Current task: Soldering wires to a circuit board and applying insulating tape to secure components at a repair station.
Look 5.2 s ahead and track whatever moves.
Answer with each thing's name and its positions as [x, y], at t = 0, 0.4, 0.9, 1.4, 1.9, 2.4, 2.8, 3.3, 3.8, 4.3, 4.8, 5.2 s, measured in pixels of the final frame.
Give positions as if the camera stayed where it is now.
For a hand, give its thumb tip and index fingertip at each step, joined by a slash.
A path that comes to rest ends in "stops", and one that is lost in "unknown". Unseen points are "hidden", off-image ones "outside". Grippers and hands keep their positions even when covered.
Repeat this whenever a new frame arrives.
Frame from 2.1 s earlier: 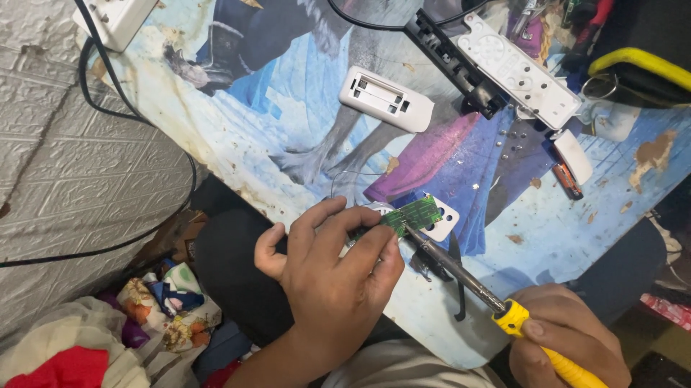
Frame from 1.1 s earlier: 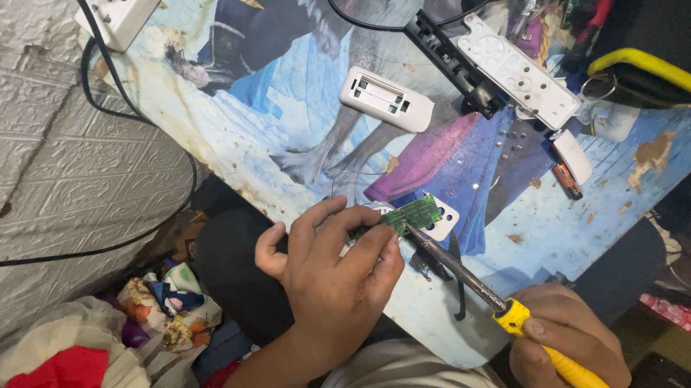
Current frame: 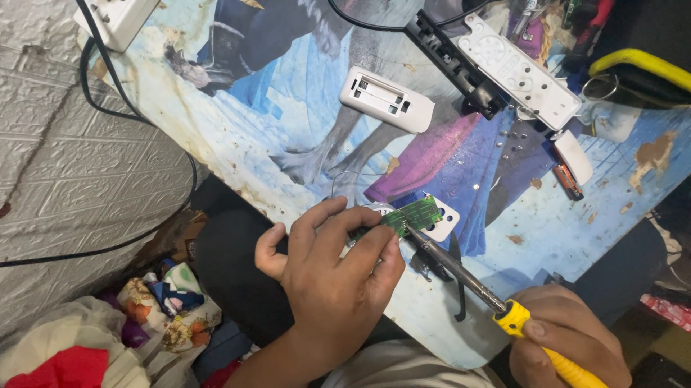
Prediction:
yellow-handled soldering iron: [505, 311] [504, 312] [505, 312] [520, 315] [531, 311] [530, 284] [530, 307] [519, 316] [510, 310] [511, 309] [510, 308] [516, 312]
left hand: [388, 230]/[391, 238] [388, 229]/[391, 239] [389, 229]/[392, 239] [390, 230]/[390, 240] [399, 251]/[390, 242] [356, 182]/[360, 168] [354, 194]/[374, 185] [364, 206]/[375, 216] [380, 204]/[382, 217] [375, 203]/[381, 218] [369, 199]/[380, 214] [346, 219]/[359, 207]
right hand: [528, 334]/[524, 316] [524, 333]/[523, 316] [526, 333]/[524, 316] [544, 337]/[542, 318] [551, 320]/[561, 362] [537, 312]/[559, 295] [560, 333]/[564, 315] [545, 336]/[551, 319] [523, 331]/[537, 309] [526, 330]/[539, 310] [531, 332]/[542, 312] [534, 335]/[544, 316]

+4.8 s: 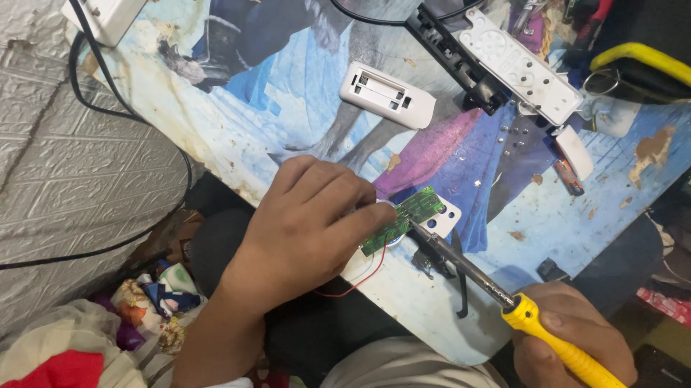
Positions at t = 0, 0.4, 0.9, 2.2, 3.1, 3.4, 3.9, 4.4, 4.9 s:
yellow-handled soldering iron: [514, 306] [520, 310] [516, 311] [513, 310] [524, 313] [529, 312] [537, 312] [546, 286] [541, 267]
thin red wire: [365, 279] [365, 279] hidden hidden hidden [391, 255] [388, 306] hidden hidden
left hand: [373, 198]/[384, 213] [350, 219]/[363, 207] [400, 235]/[392, 231] [396, 233]/[400, 234] [415, 249]/[403, 234] [397, 256]/[378, 239] [376, 297]/[379, 293] [426, 333]/[420, 338] [427, 327]/[419, 306]
right hand: [535, 329]/[546, 310] [539, 333]/[548, 314] [534, 335]/[542, 317] [528, 335]/[536, 318] [548, 338]/[554, 320] [552, 338]/[560, 324] [559, 338]/[574, 329] [481, 348]/[545, 341] [472, 335]/[537, 325]

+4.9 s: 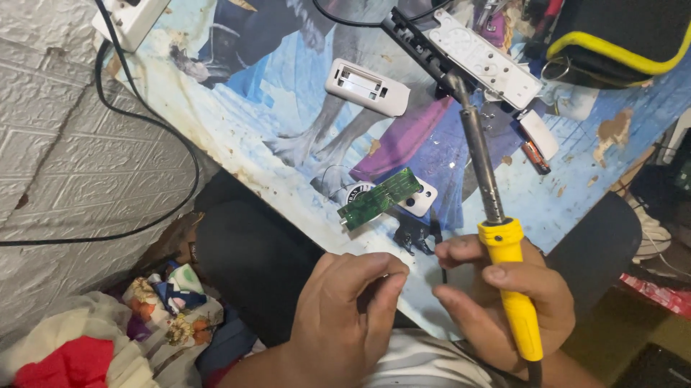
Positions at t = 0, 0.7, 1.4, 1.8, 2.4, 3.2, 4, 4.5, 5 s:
yellow-handled soldering iron: [499, 227] [491, 231] [533, 280] [510, 288] [497, 284] [500, 294] [492, 289] stops
left hand: [397, 284]/[388, 263] [409, 284]/[408, 279] [362, 219]/[367, 213] [368, 212]/[374, 202] [364, 211]/[374, 203] [364, 208]/[372, 198] stops
right hand: [442, 296]/[492, 276] [440, 286]/[486, 285] [561, 281]/[501, 282] [530, 290]/[503, 295] [518, 305]/[532, 282] [530, 306]/[529, 315] [518, 318]/[522, 284] [524, 315]/[508, 292] [519, 333]/[521, 293]

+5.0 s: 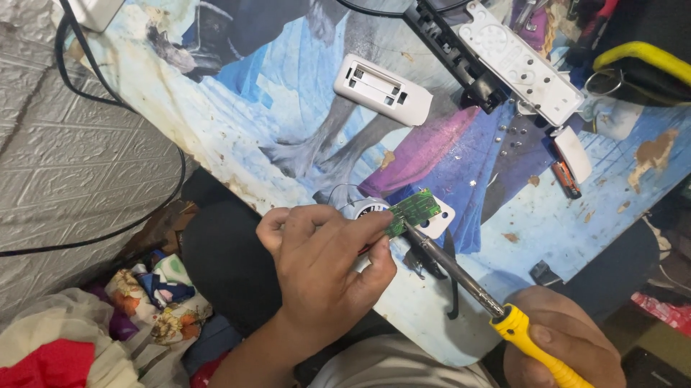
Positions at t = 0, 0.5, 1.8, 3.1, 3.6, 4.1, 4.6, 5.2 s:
right hand: [530, 362]/[536, 322] [531, 354]/[538, 315] [530, 347]/[542, 313] [535, 356]/[537, 319] [534, 359]/[535, 321] [533, 364]/[528, 330] [537, 338]/[525, 324] [539, 331]/[537, 345]

